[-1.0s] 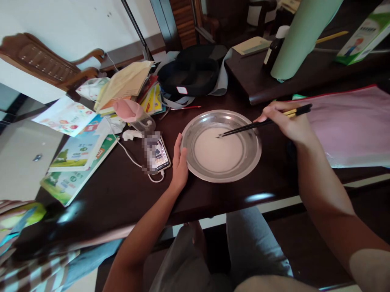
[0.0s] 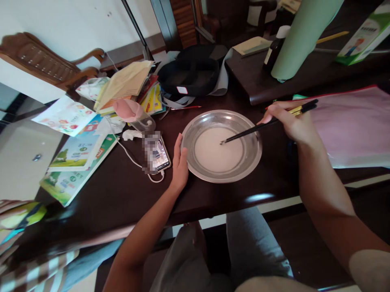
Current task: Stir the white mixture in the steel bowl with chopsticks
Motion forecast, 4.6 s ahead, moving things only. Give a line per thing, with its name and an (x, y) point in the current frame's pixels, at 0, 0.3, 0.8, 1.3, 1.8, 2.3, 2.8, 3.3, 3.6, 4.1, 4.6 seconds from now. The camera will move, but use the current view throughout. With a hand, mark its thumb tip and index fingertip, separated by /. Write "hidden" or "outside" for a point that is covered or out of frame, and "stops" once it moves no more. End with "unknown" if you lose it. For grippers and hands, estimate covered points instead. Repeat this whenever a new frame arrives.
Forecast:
black and gold chopsticks: (269, 122) (252, 130) (255, 128) (259, 125) (266, 124) (269, 122) (270, 124) (270, 125) (253, 130) (258, 126) (267, 124)
right hand: (264, 107)/(262, 123) (250, 123)/(249, 130) (252, 118)/(252, 127) (256, 114)/(255, 125) (263, 110)/(260, 124) (264, 108)/(262, 123) (265, 109)/(264, 125) (264, 111)/(263, 126) (251, 123)/(250, 130) (256, 116)/(255, 126) (261, 111)/(260, 124)

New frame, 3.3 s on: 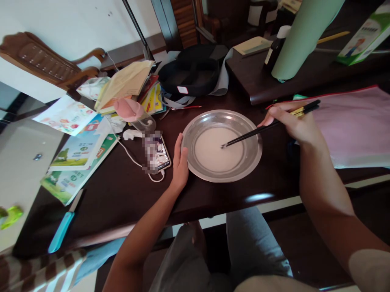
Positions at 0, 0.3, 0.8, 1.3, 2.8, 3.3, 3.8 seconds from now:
black and gold chopsticks: (271, 125) (254, 130) (259, 125) (268, 124) (270, 128) (263, 132) (257, 134)
right hand: (264, 111)/(264, 125) (252, 123)/(251, 130) (257, 116)/(255, 126) (262, 111)/(261, 124) (263, 113)/(263, 129) (257, 120)/(259, 133) (254, 124)/(253, 134)

